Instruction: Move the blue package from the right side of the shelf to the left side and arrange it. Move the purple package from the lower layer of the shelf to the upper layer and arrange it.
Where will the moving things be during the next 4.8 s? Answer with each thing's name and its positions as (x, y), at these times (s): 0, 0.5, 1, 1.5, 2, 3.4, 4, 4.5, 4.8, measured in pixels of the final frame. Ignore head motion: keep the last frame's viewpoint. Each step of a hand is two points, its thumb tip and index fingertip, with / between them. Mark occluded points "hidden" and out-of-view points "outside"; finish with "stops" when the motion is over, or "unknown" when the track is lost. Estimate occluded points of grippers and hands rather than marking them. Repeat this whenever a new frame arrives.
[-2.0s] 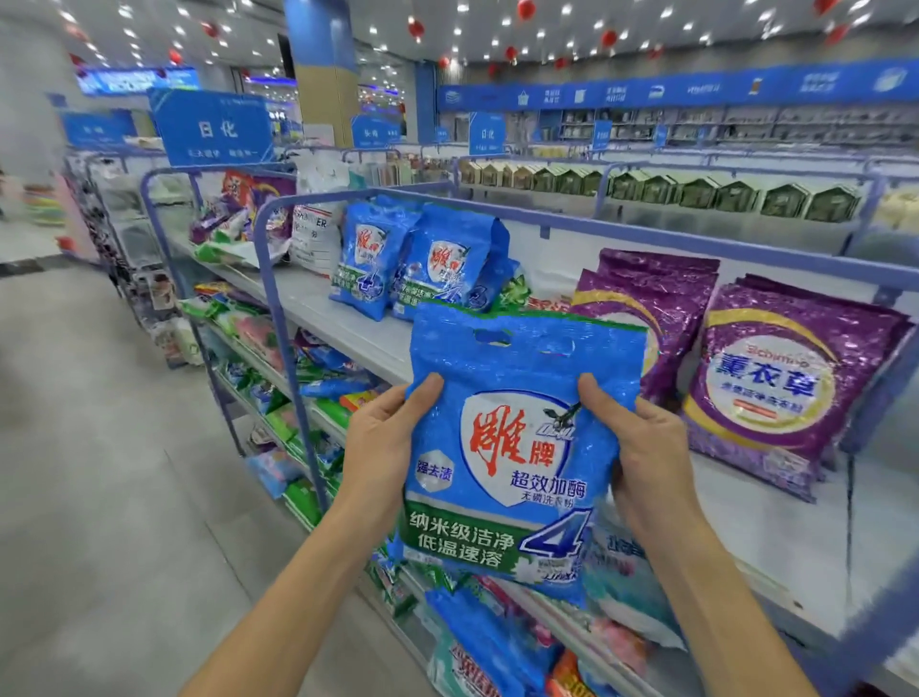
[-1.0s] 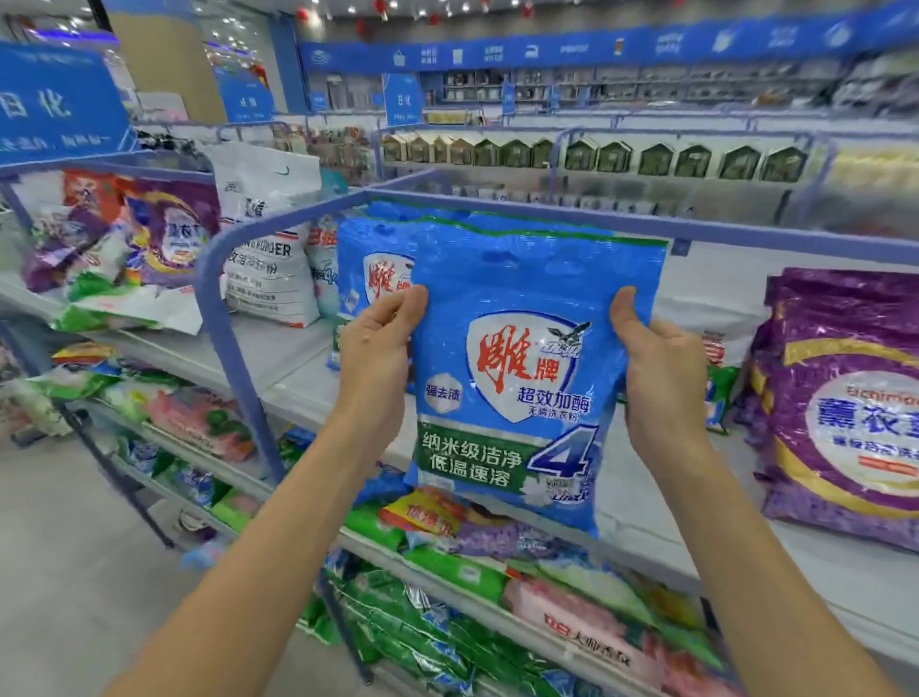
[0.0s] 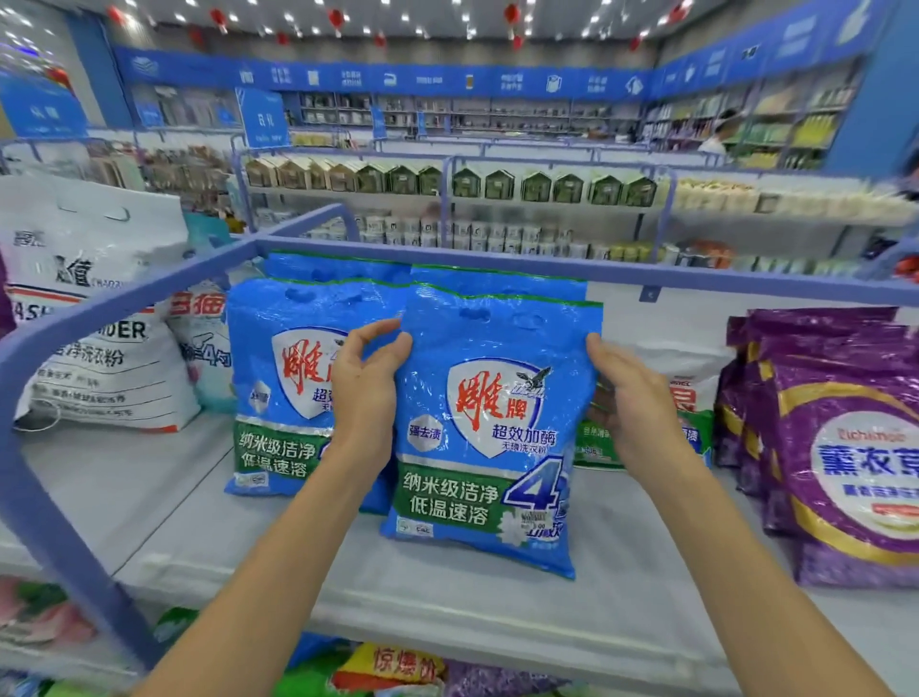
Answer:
blue detergent bag: (488, 424) (501, 423) (507, 408) (512, 384) (485, 371) stops
purple lavender detergent bag: (495, 681) (495, 681) (495, 681) (495, 681) (495, 681) (495, 681) outside outside outside
left hand: (408, 341)/(402, 326) (448, 553)/(420, 478) (450, 519)/(409, 458) (436, 517)/(401, 495) outside/(388, 668) (465, 678)/(452, 684) outside outside outside
right hand: (585, 340)/(572, 352) (510, 567)/(532, 473) (512, 545)/(539, 474) (521, 540)/(541, 511) outside (522, 641)/(568, 617) outside outside outside

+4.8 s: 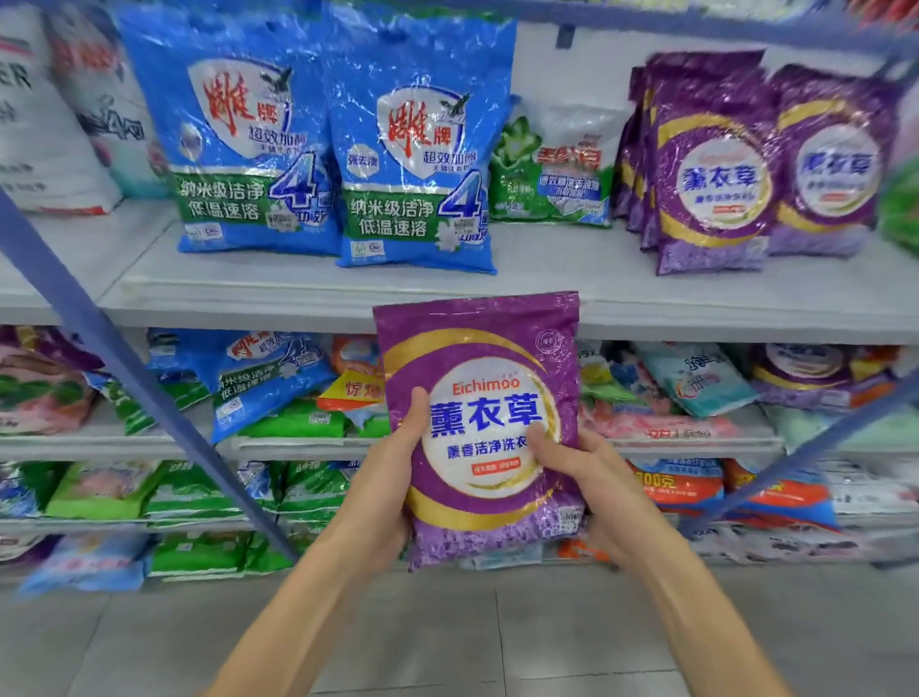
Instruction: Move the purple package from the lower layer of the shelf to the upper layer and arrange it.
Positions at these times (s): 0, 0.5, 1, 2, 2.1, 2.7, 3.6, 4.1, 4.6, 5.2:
purple lavender detergent bag: (484, 424) (642, 306) (881, 285) (897, 182) (881, 181) (873, 180) (865, 180) stops
left hand: (431, 386)/(467, 404) (570, 253)/(594, 285) (796, 228)/(789, 261) (863, 151)/(852, 159) (849, 146)/(839, 156) (847, 218)/(817, 158) (823, 265)/(806, 218) (880, 347)/(835, 302) outside/(868, 415) outside/(874, 449)
right hand: (522, 439)/(514, 432) (718, 424)/(697, 397) outside/(870, 358) outside outside (835, 274)/(872, 218) (868, 254)/(887, 218) outside outside outside

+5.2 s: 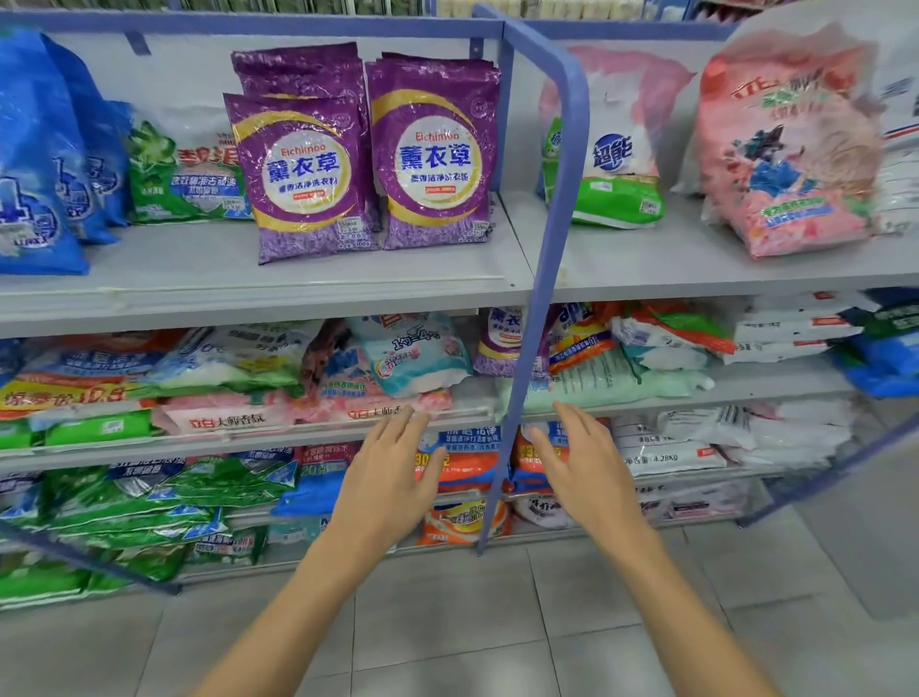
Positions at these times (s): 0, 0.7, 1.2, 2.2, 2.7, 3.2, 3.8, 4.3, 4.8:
purple lavender detergent bag: (505, 342) (505, 342) (505, 342) (602, 358) (639, 376) (531, 340) (378, 240) (418, 139) (418, 146)
left hand: (441, 447)/(426, 408) (587, 416)/(556, 392) (560, 367)/(513, 343) (601, 377)/(571, 373) (624, 416)/(614, 409) (473, 348)/(473, 349) (379, 335)/(366, 310) (404, 202)/(389, 183) (421, 218)/(396, 198)
right hand: (536, 427)/(558, 398) (618, 380)/(622, 358) (575, 341)/(572, 336) (613, 370)/(608, 360) (659, 356)/(637, 353) (572, 428)/(537, 374) (405, 305)/(404, 288) (429, 196)/(447, 159) (449, 209)/(477, 179)

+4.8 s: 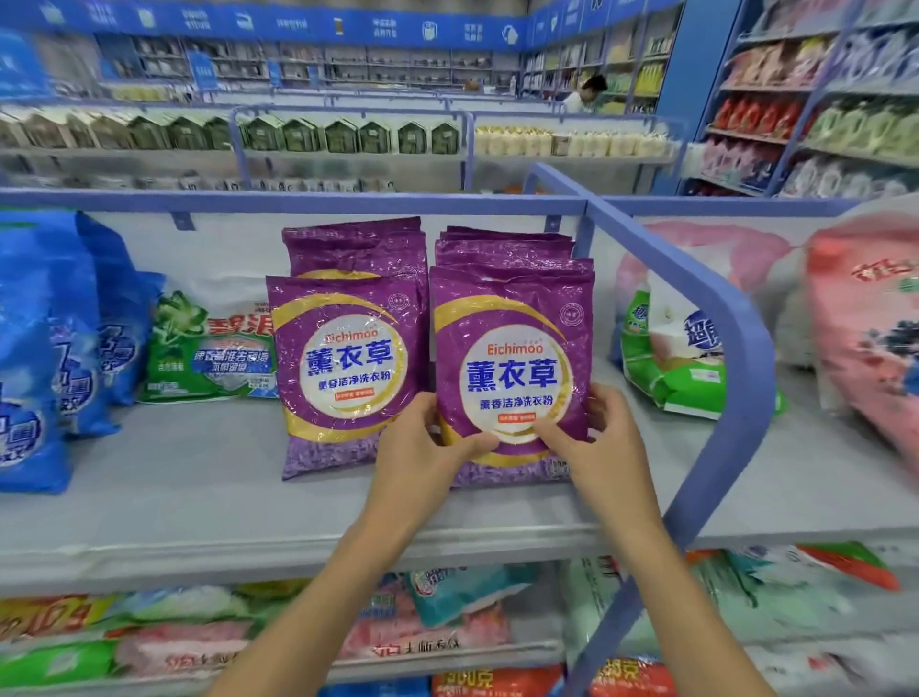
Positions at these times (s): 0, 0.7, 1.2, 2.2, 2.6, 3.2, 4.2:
left hand: (500, 441)/(466, 410) (497, 467)/(468, 433) (487, 476)/(459, 425) outside outside unknown
right hand: (534, 424)/(568, 386) (533, 456)/(563, 402) (542, 461)/(588, 402) outside outside outside outside

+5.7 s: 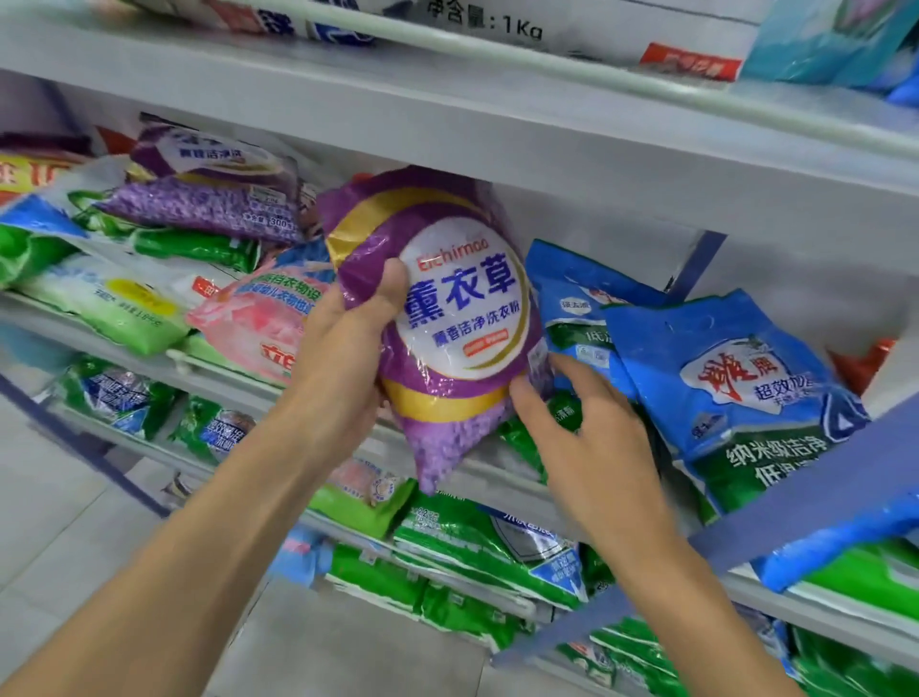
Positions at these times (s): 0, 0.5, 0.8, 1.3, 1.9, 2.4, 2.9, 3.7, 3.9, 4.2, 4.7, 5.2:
purple lavender detergent bag: (442, 316) (462, 452) (870, 621) hidden hidden hidden hidden hidden outside hidden hidden hidden
left hand: (405, 265)/(421, 257) (385, 464)/(414, 425) unknown
right hand: (509, 382)/(537, 345) (487, 580)/(491, 502) unknown

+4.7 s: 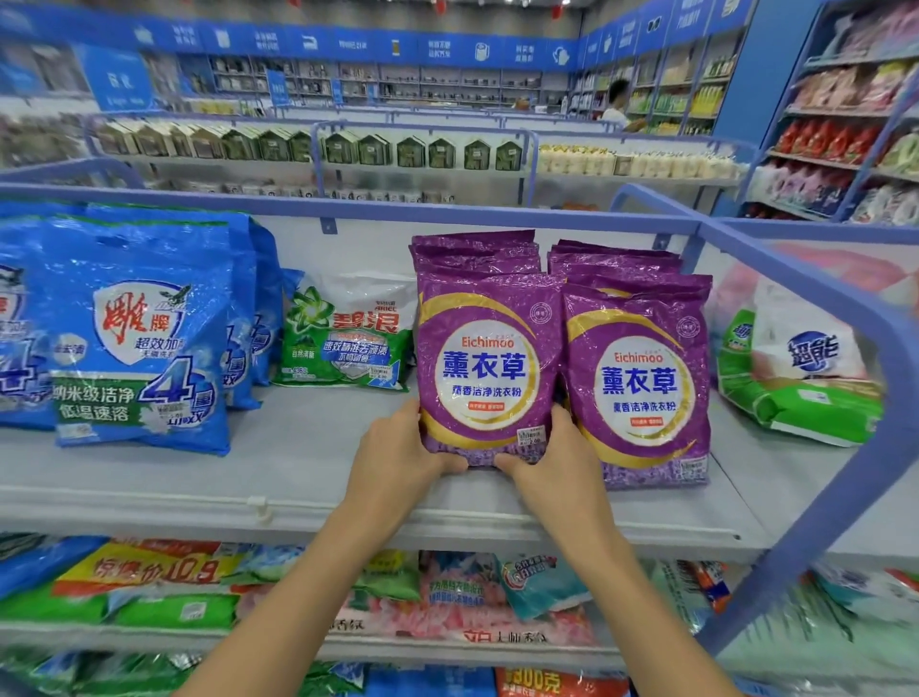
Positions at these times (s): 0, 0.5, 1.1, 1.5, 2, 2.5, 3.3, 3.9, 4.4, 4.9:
left hand: (469, 466)/(443, 420) (385, 537)/(359, 478) outside outside outside outside outside outside outside outside
right hand: (494, 454)/(533, 401) (478, 519)/(515, 459) outside outside outside outside outside outside outside outside

